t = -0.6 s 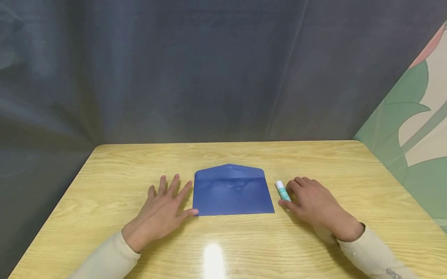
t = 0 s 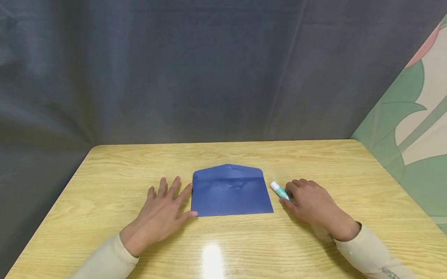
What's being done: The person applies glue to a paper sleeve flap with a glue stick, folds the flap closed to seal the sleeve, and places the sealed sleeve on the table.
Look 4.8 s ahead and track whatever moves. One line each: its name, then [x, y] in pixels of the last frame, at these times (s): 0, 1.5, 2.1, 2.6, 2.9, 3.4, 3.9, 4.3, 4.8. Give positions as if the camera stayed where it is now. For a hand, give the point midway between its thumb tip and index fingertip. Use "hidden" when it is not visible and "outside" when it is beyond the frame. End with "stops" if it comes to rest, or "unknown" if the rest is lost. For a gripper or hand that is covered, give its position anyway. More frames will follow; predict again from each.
green and white glue stick: [282, 194] [280, 193] [266, 203] [256, 207] [245, 208] [240, 213] stops
small white glue cap: [275, 186] [269, 188] [254, 200] [245, 205] [235, 207] [228, 212] stops
left hand: [199, 198] [197, 207] [198, 203] [205, 198] [218, 202] [240, 212] [240, 217] stops
right hand: [291, 199] [287, 196] [273, 206] [265, 210] [254, 211] [246, 215] stops

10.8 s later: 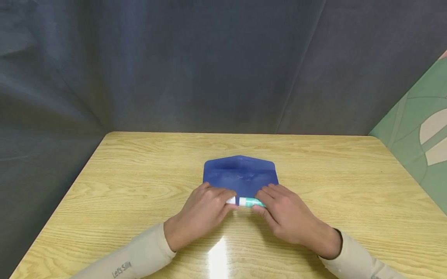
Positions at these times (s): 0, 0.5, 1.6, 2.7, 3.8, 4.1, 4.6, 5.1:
green and white glue stick: [253, 202] [253, 203] [252, 204] [241, 202] [243, 195] stops
small white glue cap: [231, 201] [203, 182] [185, 176] stops
left hand: [241, 205] [214, 187] [189, 182] [244, 201] [243, 198] stops
right hand: [260, 207] [261, 207] [261, 209] [247, 205] [257, 196] stops

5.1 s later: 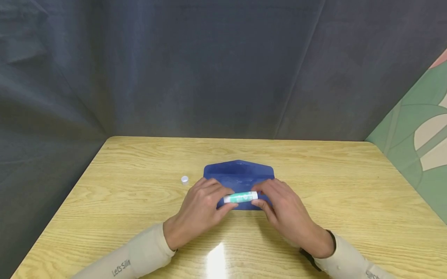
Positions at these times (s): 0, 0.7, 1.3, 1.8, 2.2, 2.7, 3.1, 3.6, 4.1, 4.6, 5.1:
green and white glue stick: [241, 198] [242, 201] [239, 196] [239, 196] [239, 199] [240, 199] [240, 200] [241, 202] [243, 204] [241, 201] [250, 209]
left hand: [241, 201] [242, 204] [239, 200] [239, 200] [239, 201] [239, 203] [240, 203] [241, 204] [244, 206] [241, 204] [250, 211]
right hand: [257, 198] [263, 203] [256, 197] [257, 198] [257, 200] [256, 201] [256, 199] [261, 201] [266, 204] [256, 205] [251, 216]

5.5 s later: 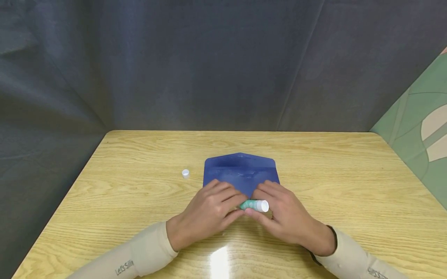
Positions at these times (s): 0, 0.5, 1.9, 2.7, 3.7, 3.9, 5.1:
green and white glue stick: [254, 205] [256, 201] [215, 164] [212, 164] [238, 165] [248, 166] [272, 164]
left hand: [253, 207] [234, 201] [226, 202] stops
right hand: [254, 211] [260, 205] [221, 169] [218, 171] [245, 172] [254, 172] [280, 171]

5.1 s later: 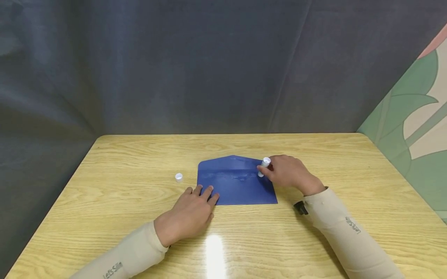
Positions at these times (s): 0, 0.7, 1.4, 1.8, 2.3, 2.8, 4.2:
green and white glue stick: [264, 166] [267, 162] [219, 167] [215, 169] [216, 169] [235, 169] [263, 167]
right hand: [272, 173] [275, 169] [225, 175] [221, 178] [223, 178] [241, 178] [270, 176]

